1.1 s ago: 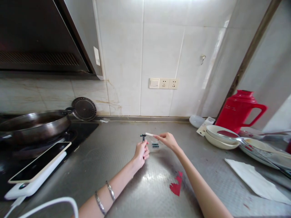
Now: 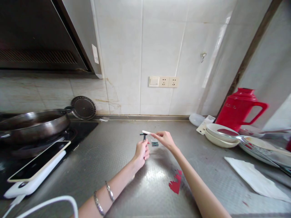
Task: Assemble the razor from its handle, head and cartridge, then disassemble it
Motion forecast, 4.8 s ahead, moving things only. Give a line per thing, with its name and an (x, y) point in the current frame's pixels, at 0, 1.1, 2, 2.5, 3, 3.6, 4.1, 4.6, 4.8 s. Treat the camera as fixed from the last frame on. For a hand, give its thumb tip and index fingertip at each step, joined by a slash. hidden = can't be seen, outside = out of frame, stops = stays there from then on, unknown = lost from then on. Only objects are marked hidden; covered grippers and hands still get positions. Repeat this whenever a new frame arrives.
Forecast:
black and silver razor handle: (145, 144) (143, 142) (144, 142) (139, 137) (136, 136) (137, 137) (137, 138) (140, 140) (140, 140)
white toothbrush: (154, 135) (157, 134) (158, 135) (160, 134) (151, 142) (150, 153) stops
left hand: (148, 137)/(148, 143) (147, 135)/(147, 141) (148, 136)/(149, 142) (143, 132)/(143, 136) (140, 131)/(140, 135) (141, 131)/(141, 136) (141, 132)/(141, 137) (143, 135)/(143, 139) (144, 135)/(143, 139)
right hand: (154, 134)/(158, 140) (156, 134)/(159, 140) (156, 134)/(160, 140) (159, 133)/(159, 136) (153, 141)/(153, 147) (151, 148)/(151, 150) (153, 143)/(154, 146) (155, 141)/(155, 142) (155, 142)/(154, 143)

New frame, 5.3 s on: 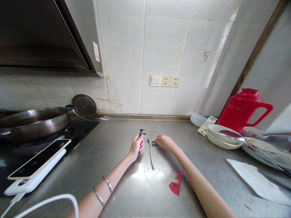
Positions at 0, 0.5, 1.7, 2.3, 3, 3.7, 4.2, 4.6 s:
black and silver razor handle: (140, 140) (139, 139) (148, 140) (148, 141) (146, 139) (147, 139) (146, 147) (146, 149)
green and black razor cartridge: (155, 142) (154, 135) (148, 132) (148, 132) (149, 129) (144, 128) (145, 139) (145, 138)
left hand: (144, 135)/(144, 138) (141, 134)/(143, 137) (151, 142)/(149, 141) (151, 142)/(149, 142) (149, 137)/(149, 136) (140, 134)/(141, 133) (136, 136)/(137, 134) (136, 137)/(137, 134)
right hand: (157, 141)/(156, 144) (155, 136)/(153, 138) (152, 132)/(150, 132) (152, 132)/(150, 133) (154, 129)/(151, 128) (146, 139)/(149, 146) (147, 147)/(149, 151) (148, 143)/(151, 148)

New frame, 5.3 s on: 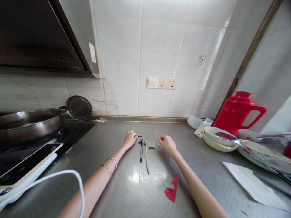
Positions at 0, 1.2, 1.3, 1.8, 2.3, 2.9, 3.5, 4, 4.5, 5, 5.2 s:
black and silver razor handle: (141, 151) (141, 151) (141, 151) (141, 151) (141, 151) (142, 151) (148, 143) (156, 140) (181, 144) (182, 145) (182, 146)
white toothbrush: (146, 157) (146, 157) (146, 157) (146, 157) (146, 157) (146, 157) (146, 157) (146, 157) (146, 157) (147, 156) (149, 148)
green and black razor cartridge: (141, 141) (141, 141) (141, 141) (141, 141) (141, 141) (141, 141) (148, 133) (156, 129) (174, 136) stops
green and black razor cartridge: (140, 136) (148, 140) (150, 141) (152, 145) stops
left hand: (138, 137)/(138, 137) (146, 142)/(147, 139) (144, 141)/(144, 140) (141, 142)/(140, 144) (144, 149)/(141, 151) (143, 152)/(141, 151) (149, 145)/(146, 148) (152, 144)/(148, 148) (147, 155)/(145, 155) (146, 153)/(145, 153) (149, 147)/(147, 151)
right hand: (159, 139)/(160, 144) (152, 142)/(151, 142) (153, 143)/(152, 142) (155, 146)/(154, 146) (155, 146)/(154, 145) (156, 143)/(155, 144) (149, 137)/(149, 141) (156, 135)/(154, 137) (179, 142)/(178, 145) (178, 142)/(179, 146) (175, 138)/(174, 139)

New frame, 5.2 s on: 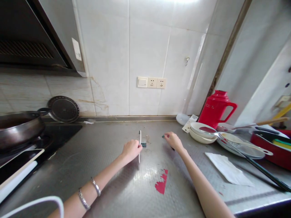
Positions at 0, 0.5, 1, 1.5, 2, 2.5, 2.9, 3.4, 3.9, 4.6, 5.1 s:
white toothbrush: (140, 147) (146, 146) (173, 134) (176, 142) (176, 144) stops
green and black razor cartridge: (144, 144) (144, 144) (144, 144) (144, 144) (144, 144) (143, 143) (149, 144) (151, 145) (180, 139) stops
clear plastic cartridge case: (144, 143) (144, 143) (144, 143) (144, 143) (144, 143) (143, 143) (149, 144) (151, 144) (180, 139) stops
left hand: (140, 146)/(138, 149) (146, 147)/(145, 149) (141, 145)/(140, 140) (139, 146)/(138, 140) (140, 146)/(139, 139) (141, 147)/(142, 138) (147, 148)/(147, 137) (150, 150)/(149, 137) (147, 142)/(148, 137) (146, 142)/(147, 138) (143, 141)/(144, 138)
right hand: (164, 135)/(164, 136) (144, 141)/(145, 141) (170, 133)/(169, 135) (173, 139)/(173, 141) (174, 136)/(174, 136) (161, 135)/(158, 135) (153, 150)/(151, 138) (154, 151)/(152, 142) (184, 144)/(181, 136) (184, 144)/(180, 136) (174, 133)/(174, 137)

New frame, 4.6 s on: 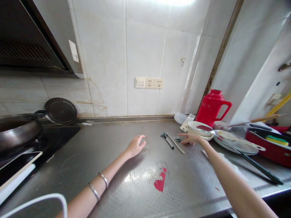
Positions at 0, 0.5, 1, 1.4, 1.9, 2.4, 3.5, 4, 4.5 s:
black and silver razor handle: (168, 142) (168, 142) (168, 142) (168, 142) (168, 142) hidden (167, 141) (149, 139) (143, 144)
green and black razor cartridge: (162, 135) (162, 135) (162, 135) (162, 135) (162, 135) hidden (161, 134) (144, 130) (137, 134)
left hand: (145, 142)/(146, 138) (141, 141)/(143, 137) (119, 146)/(118, 141) (113, 147)/(113, 143) (112, 148)/(112, 143) (112, 148)/(112, 143) (112, 147)/(112, 143) (121, 139)/(122, 142) (141, 137)/(140, 141)
right hand: (182, 143)/(178, 135) (172, 133)/(172, 136) (148, 140)/(147, 137) (153, 142)/(151, 139) (153, 142)/(151, 139) (158, 138)/(155, 133) (167, 140)/(166, 140) (149, 139)/(148, 137) (141, 143)/(142, 140)

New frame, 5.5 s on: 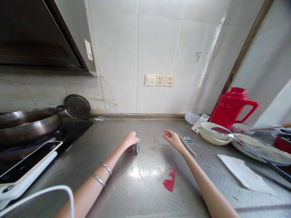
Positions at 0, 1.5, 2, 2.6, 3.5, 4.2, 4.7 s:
white toothbrush: (186, 145) (177, 143) (149, 147) stops
left hand: (137, 140)/(136, 142) (138, 140)/(136, 147) (137, 141)/(136, 147) (140, 144)/(136, 147) (136, 138)/(134, 144) (132, 135)/(132, 140) (136, 133)/(134, 136)
right hand: (164, 136)/(163, 133) (175, 139)/(174, 139) (149, 143)/(148, 143) (147, 143)/(147, 142) (159, 140)/(156, 134) (196, 145)/(187, 134) (192, 142)/(183, 132)

